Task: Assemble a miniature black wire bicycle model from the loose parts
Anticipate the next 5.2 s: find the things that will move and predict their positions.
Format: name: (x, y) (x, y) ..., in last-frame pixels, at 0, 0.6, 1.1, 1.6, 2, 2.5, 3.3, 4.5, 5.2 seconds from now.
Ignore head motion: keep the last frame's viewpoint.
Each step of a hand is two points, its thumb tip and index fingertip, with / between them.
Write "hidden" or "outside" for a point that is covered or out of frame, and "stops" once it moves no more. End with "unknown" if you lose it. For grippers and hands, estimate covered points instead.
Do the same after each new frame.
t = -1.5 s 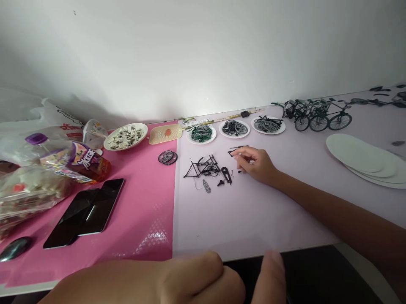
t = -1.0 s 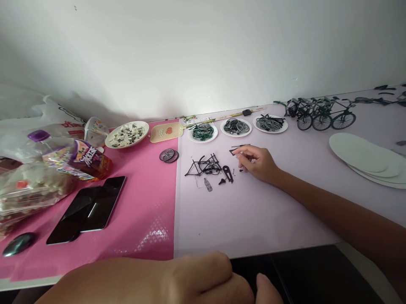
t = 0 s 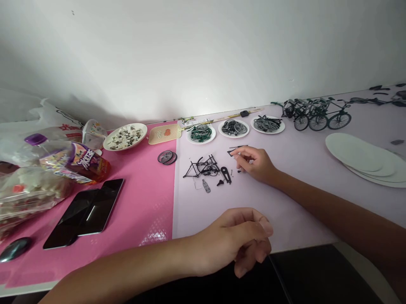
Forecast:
left hand: (274, 231)/(263, 239) (272, 238)/(274, 240) (271, 252)/(266, 247) (271, 260)/(268, 254) (283, 264)/(271, 257) (287, 266)/(281, 246) (273, 214)/(265, 230) outside/(274, 301) outside/(261, 289)

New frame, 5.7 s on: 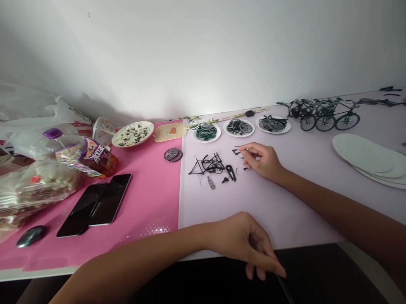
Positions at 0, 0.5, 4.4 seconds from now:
black wire miniature bicycle frame: (199, 167) (199, 167) (217, 158)
left hand: (292, 280)/(277, 274) (311, 277)/(332, 291) (339, 289)/(336, 293)
right hand: (240, 154)/(239, 153) (241, 152)/(239, 152) (221, 166)/(218, 169)

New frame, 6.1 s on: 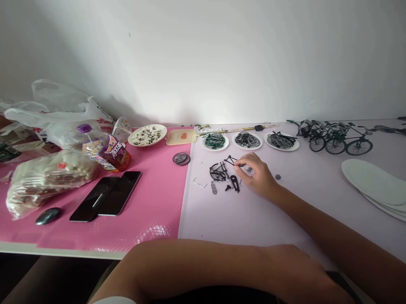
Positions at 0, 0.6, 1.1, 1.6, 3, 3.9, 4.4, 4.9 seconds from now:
black wire miniature bicycle frame: (232, 162) (224, 171) (220, 171) (222, 175) (212, 165) (217, 166) (218, 167) (220, 172)
left hand: outside (218, 154)/(215, 171) (217, 165)/(214, 174) (229, 184)/(228, 179) (211, 170)/(211, 163) (212, 172)/(212, 164) (214, 173)/(214, 170) (220, 181)/(223, 175)
right hand: (236, 167)/(235, 170) (237, 167)/(231, 171) (231, 172)/(224, 175) (230, 174)/(229, 170) (229, 171)/(225, 170) (233, 163)/(239, 165) (233, 166)/(238, 163) (227, 170)/(226, 174)

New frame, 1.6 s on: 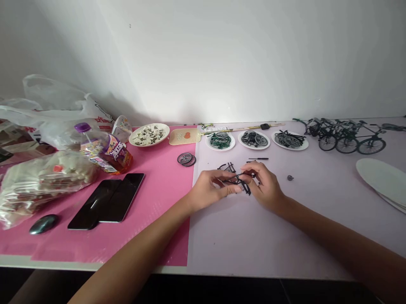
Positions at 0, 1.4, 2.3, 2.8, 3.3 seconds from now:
black wire miniature bicycle frame: (233, 177) (220, 166) (226, 168) (227, 168) (231, 173)
left hand: (243, 187)/(239, 181) (220, 171)/(219, 163) (221, 174)/(220, 165) (223, 174)/(223, 171) (230, 184)/(233, 176)
right hand: (242, 176)/(241, 171) (238, 172)/(233, 171) (245, 164)/(249, 166) (245, 167)/(248, 164) (240, 172)/(237, 175)

